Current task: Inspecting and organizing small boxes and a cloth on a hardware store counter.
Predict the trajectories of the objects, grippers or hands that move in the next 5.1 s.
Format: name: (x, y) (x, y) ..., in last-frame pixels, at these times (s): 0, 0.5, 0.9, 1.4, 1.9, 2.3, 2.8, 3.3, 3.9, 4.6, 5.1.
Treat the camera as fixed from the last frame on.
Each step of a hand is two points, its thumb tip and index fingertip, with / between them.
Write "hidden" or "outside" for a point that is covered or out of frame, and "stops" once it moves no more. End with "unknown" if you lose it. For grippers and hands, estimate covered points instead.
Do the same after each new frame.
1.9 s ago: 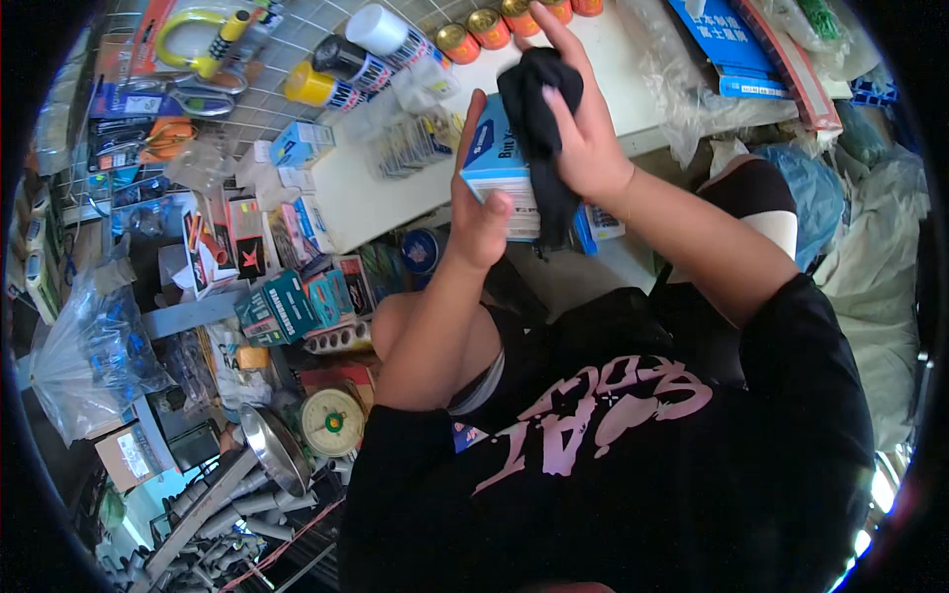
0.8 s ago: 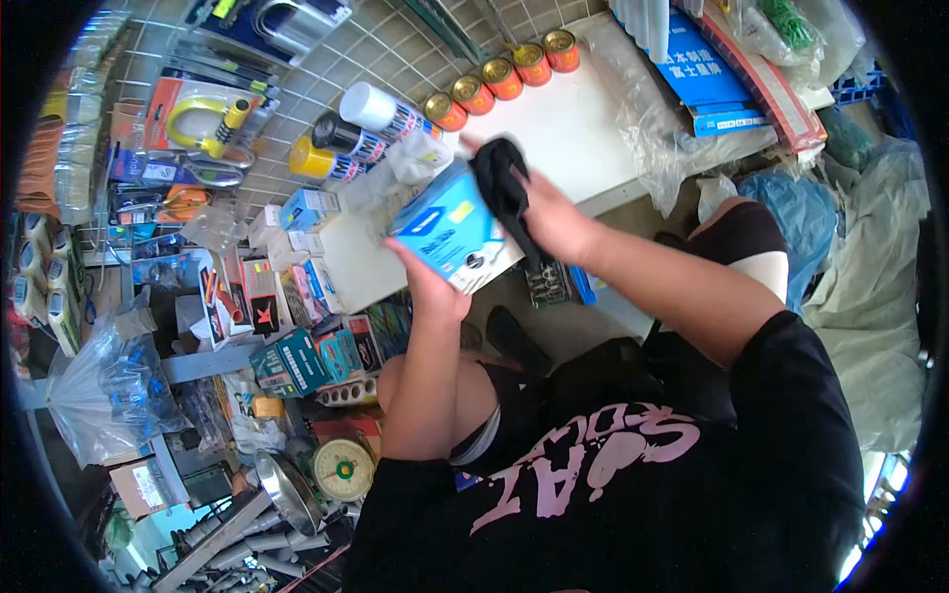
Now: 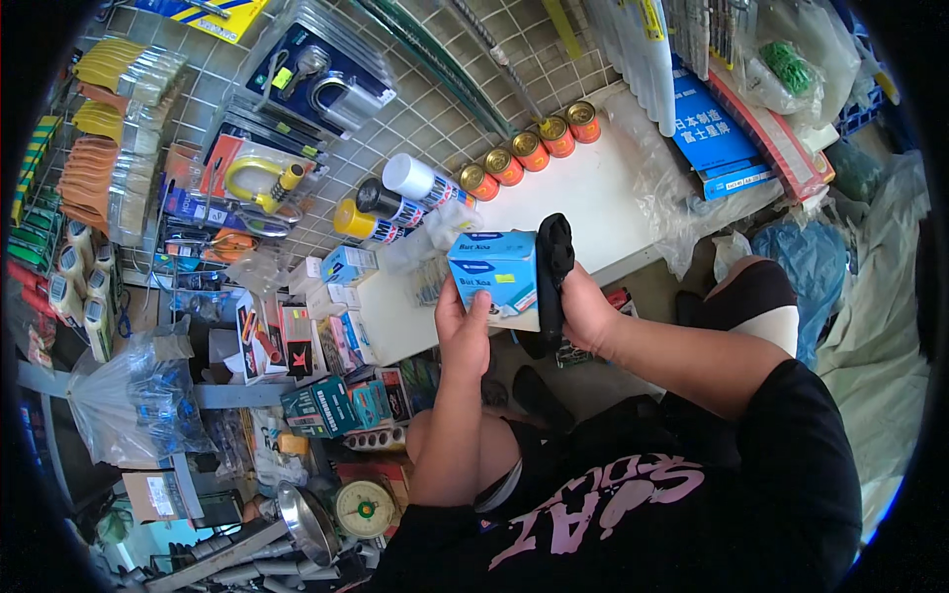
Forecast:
black cloth: (553, 267) (559, 252) (553, 260) (551, 276) (561, 236) (540, 305) (534, 295) (521, 286) (556, 273) (565, 280) (554, 268)
blue correction pen box: (495, 277) (516, 288) (515, 295) (514, 307) (541, 312) (490, 304) (500, 301) (486, 321) (515, 312) (493, 320) (491, 333)
left hand: (480, 293)/(467, 257) (528, 349)/(500, 261) (534, 341)/(486, 259) (527, 352)/(510, 279) (551, 362)/(515, 266) (527, 344)/(460, 268) (530, 342)/(474, 267) (533, 337)/(495, 268) (546, 347)/(506, 265) (527, 322)/(496, 279) (510, 350)/(491, 310)
right hand: (547, 244)/(511, 254) (546, 232)/(513, 207) (529, 265)/(508, 252) (547, 248)/(519, 233) (555, 233)/(520, 231) (528, 283)/(496, 301) (527, 263)/(502, 264) (508, 298)/(504, 222) (540, 251)/(516, 238) (555, 263)/(546, 260) (547, 240)/(542, 239)

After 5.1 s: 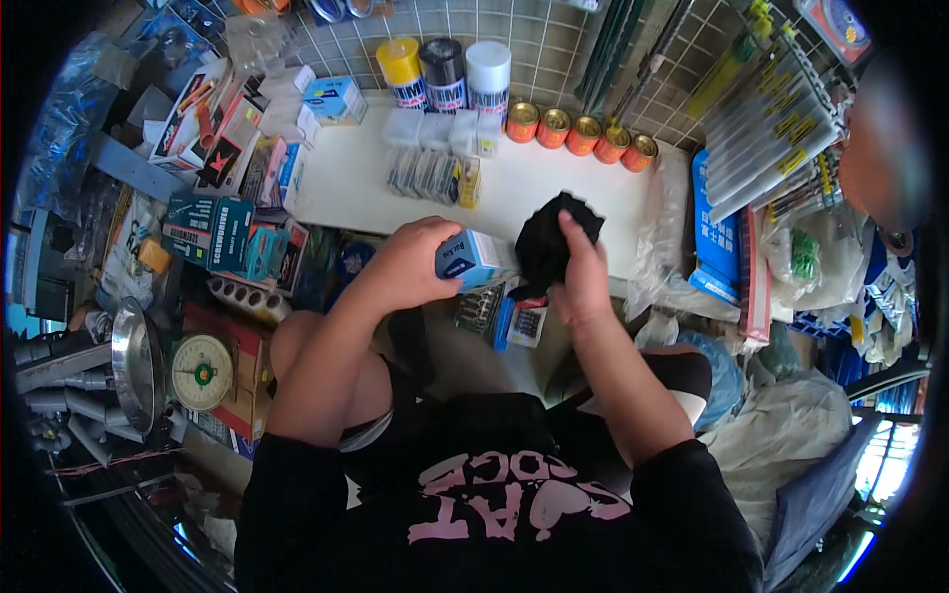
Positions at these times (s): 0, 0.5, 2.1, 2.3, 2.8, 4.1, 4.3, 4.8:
black cloth: (552, 242) (609, 194) (597, 205) (606, 200) (609, 198) (549, 257) (572, 236) (536, 270)
blue correction pen box: (474, 259) (406, 279) (414, 270) stops
blue correction pen box: (335, 99) (335, 99) (335, 99) (345, 100) (332, 115) (499, 222) (523, 210) (507, 222)
left hand: (456, 285)/(462, 236) (389, 287)/(401, 266) (406, 283)/(418, 278) (335, 121)/(344, 96) (312, 116)/(330, 86) (508, 230)/(512, 157) (523, 196)/(526, 162) (481, 176)/(521, 173)
right hand: (568, 216)/(557, 211) (634, 168)/(620, 154) (633, 180)/(612, 172) (631, 176)/(609, 171) (626, 178)/(608, 175) (559, 237)/(527, 220) (578, 223)/(551, 211) (511, 305)/(537, 187)

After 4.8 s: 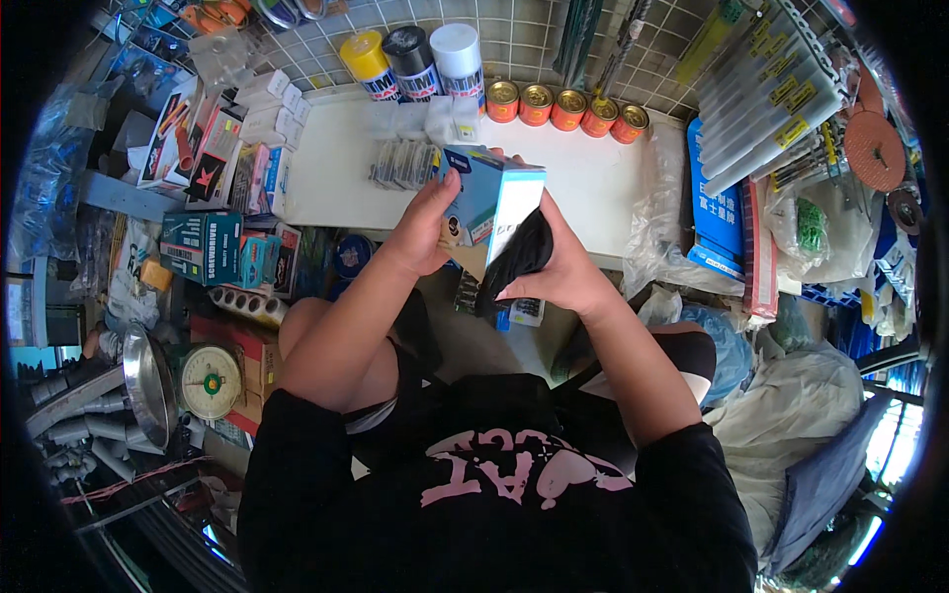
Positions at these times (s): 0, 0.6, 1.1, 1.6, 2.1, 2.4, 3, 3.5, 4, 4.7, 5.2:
black cloth: (519, 258) (507, 251) (533, 243) (524, 264) (619, 214) (567, 224) (582, 219) (593, 220) (539, 286) (543, 264) (502, 289)
blue correction pen box: (491, 208) (442, 212) (462, 233) (457, 209) (517, 243) (504, 222) (504, 233) (511, 207) (531, 219) (545, 226) (525, 204)
left hand: (453, 166)/(500, 156) (411, 182)/(455, 153) (463, 242)/(471, 168) (441, 183)/(467, 144) (540, 272)/(549, 179) (519, 232)/(553, 181) (526, 241)/(553, 199) (539, 236)/(522, 173) (515, 217)/(511, 174) (524, 241)/(522, 178) (500, 219)/(497, 156)
right hand: (495, 295)/(515, 171) (489, 269)/(490, 204) (506, 231)/(498, 204) (492, 294)/(510, 193) (610, 190)/(569, 167) (556, 227)/(580, 171) (568, 202)/(572, 167) (612, 182)/(567, 160) (520, 266)/(526, 217) (545, 258)/(588, 178) (492, 312)/(526, 211)

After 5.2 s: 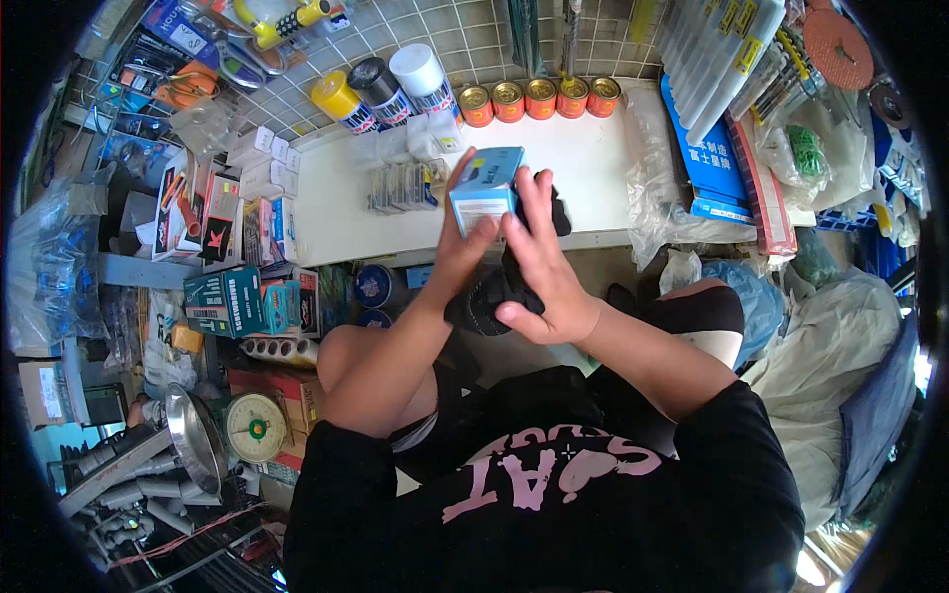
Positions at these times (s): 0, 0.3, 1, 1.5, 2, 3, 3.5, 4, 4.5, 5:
black cloth: (501, 282) (552, 229) (534, 243) (512, 256) (553, 231) (606, 240) (603, 236) (589, 216) (537, 312) (580, 228)
blue correction pen box: (488, 193) (503, 223) (475, 210) (482, 202) (505, 257) (554, 258) (543, 247) (509, 216) (452, 269) (424, 303)
left hand: (487, 217)/(475, 159) (494, 237)/(506, 182) (437, 215)/(475, 163) (467, 224)/(463, 180) (495, 248)/(489, 201) (545, 250)/(566, 197) (547, 280)/(545, 184) (523, 242)/(499, 177) (444, 297)/(460, 230) (424, 321)/(429, 282)
right hand: (499, 306)/(506, 202) (539, 249)/(552, 147) (523, 233)/(522, 165) (527, 234)/(537, 167) (573, 208)/(559, 139) (616, 223)/(656, 140) (588, 198)/(546, 189) (605, 179)/(573, 172) (515, 273)/(510, 241) (550, 186)/(571, 184)

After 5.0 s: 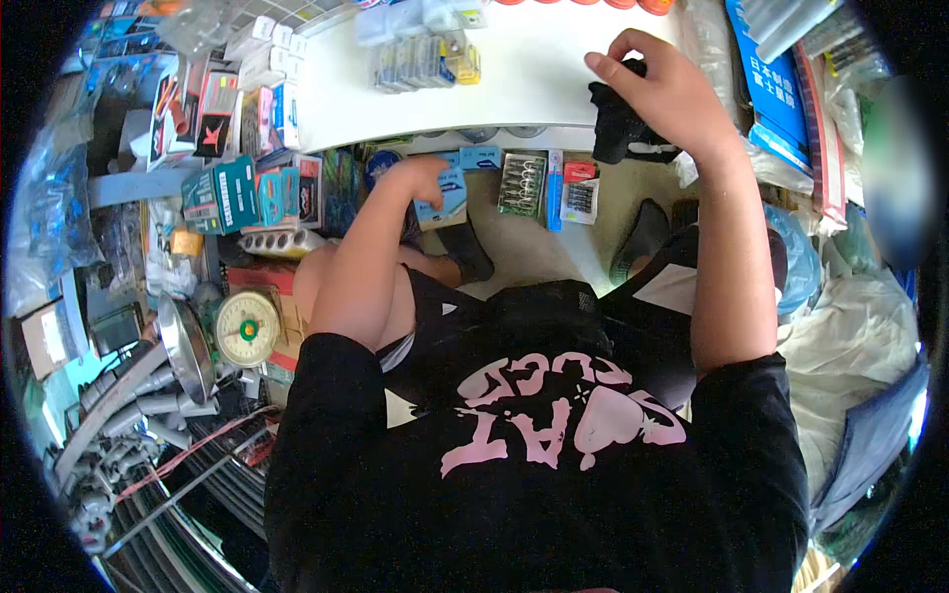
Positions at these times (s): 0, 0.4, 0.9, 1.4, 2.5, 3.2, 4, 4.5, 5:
black cloth: (626, 122) (647, 157) (619, 160) (616, 161) hidden (610, 166) (610, 167) (611, 172) (607, 159)
blue correction pen box: (440, 191) (451, 189) (414, 196) (432, 191) (445, 186) (452, 155) stops
left hand: (437, 211)/(448, 170) (436, 205)/(449, 177) (425, 212)/(433, 185) (423, 197)/(432, 177) (425, 195)/(447, 171) (438, 175)/(444, 137) (450, 171)/(444, 135) (447, 169)/(446, 132) (464, 147)/(436, 118)
right hand: (593, 65)/(620, 72) (608, 106)/(626, 82) (590, 113)/(602, 84) (585, 113)/(599, 87) unknown

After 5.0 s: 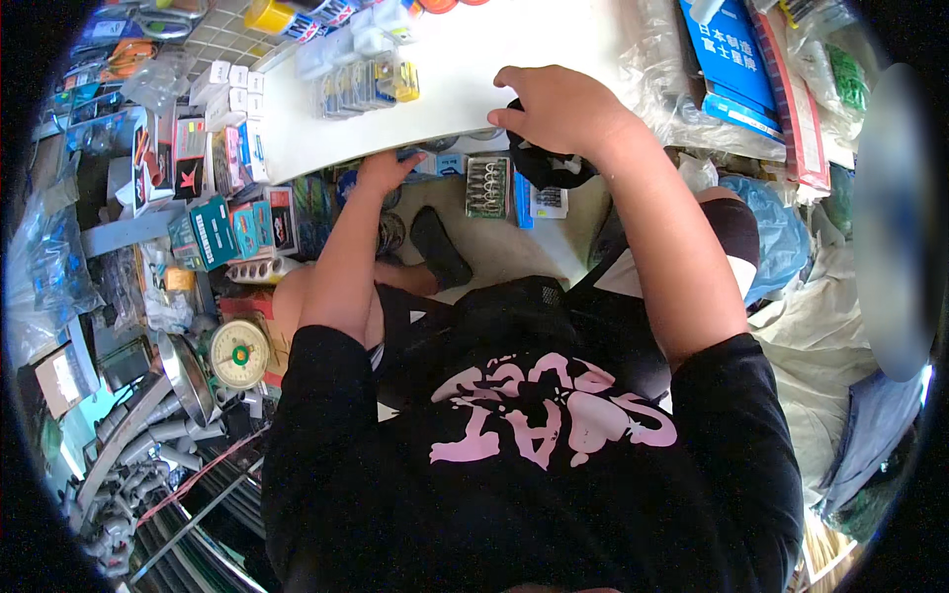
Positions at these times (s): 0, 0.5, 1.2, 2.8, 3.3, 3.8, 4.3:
black cloth: (549, 156) (509, 150) (577, 54) (304, 73) (319, 59) (311, 64) (330, 68)
left hand: (426, 158)/(397, 133) (498, 200)/(508, 166) (534, 209)/(541, 165) (296, 88)/(268, 62) (321, 66)/(301, 44) (322, 75)/(287, 60) (334, 86)/(322, 73)
right hand: (500, 117)/(513, 91) (481, 132)/(457, 99) (575, 29)/(573, 8) (665, 270)/(668, 260) (676, 243)/(688, 227) (531, 36)/(567, 9) (533, 37)/(571, 10)

